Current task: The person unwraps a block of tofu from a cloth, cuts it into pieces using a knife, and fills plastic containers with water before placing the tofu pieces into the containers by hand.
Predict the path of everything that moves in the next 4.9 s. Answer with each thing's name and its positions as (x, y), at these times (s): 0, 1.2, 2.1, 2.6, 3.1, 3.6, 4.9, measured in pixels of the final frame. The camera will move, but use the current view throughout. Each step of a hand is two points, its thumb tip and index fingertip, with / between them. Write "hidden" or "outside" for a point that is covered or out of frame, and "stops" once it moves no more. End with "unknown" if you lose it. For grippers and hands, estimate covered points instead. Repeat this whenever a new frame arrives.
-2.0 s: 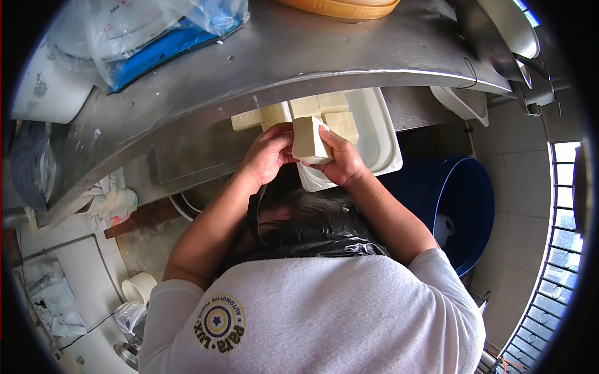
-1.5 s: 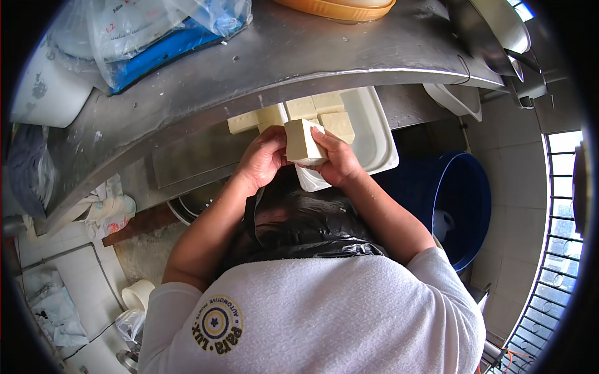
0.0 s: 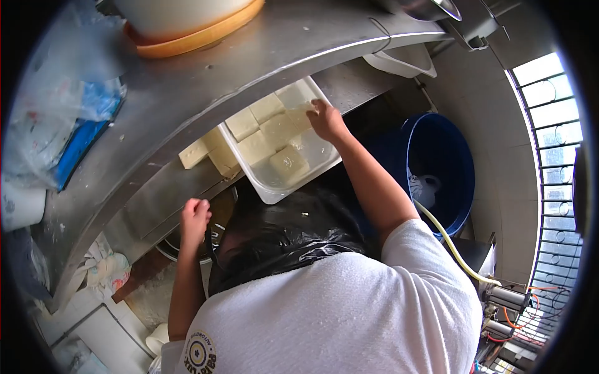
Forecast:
white tofu block: (194, 153) (195, 157) (191, 166) (219, 158) (290, 131) (316, 142) (308, 155)
white plastic tub: (401, 62) (365, 92) (358, 95) (368, 95) stops
left hand: (206, 201)/(204, 204) (178, 144)/(170, 149) (181, 156)/(183, 152) (214, 155)/(215, 141) (240, 133)/(250, 133) (185, 208)/(174, 207) (205, 217)/(173, 199)
right hand: (311, 110)/(317, 99) (366, 125)/(372, 123) (362, 121)/(379, 107) (224, 165)/(227, 126) (305, 115)/(290, 113) (313, 138)/(314, 124) (282, 89)/(277, 81)

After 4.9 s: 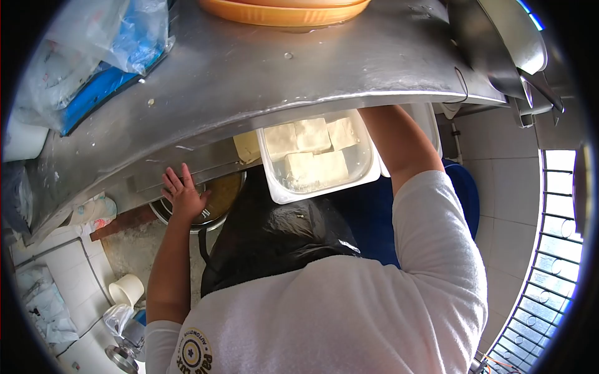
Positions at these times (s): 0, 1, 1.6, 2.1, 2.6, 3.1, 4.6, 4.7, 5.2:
white tofu block: hidden (341, 114) (386, 115) (378, 116) stops
white tofu block: hidden hidden hidden hidden hidden hidden (381, 89) (385, 90) (372, 101)
right hand: (327, 92)/(324, 82) (343, 113)/(339, 92) (387, 107)/(384, 101) (375, 117)/(382, 101) (342, 97)/(347, 93) (316, 68)/(326, 61) (392, 79)/(385, 75) (392, 79)/(388, 77) (367, 93)/(369, 87)

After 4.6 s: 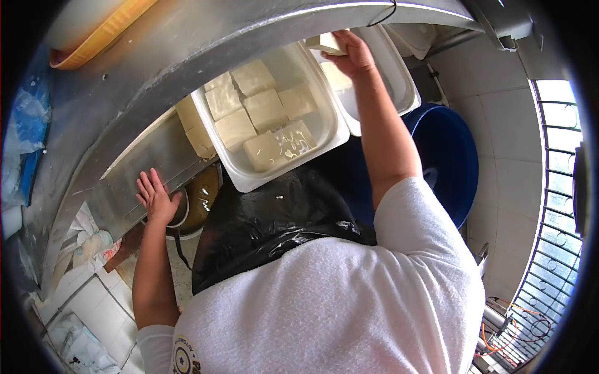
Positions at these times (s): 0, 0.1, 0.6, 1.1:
white tofu block: (324, 43) (333, 43) (327, 58) (319, 54)
right hand: (335, 29)/(327, 27) (336, 29)/(334, 29) (319, 51)/(322, 45) (289, 69)/(292, 59)

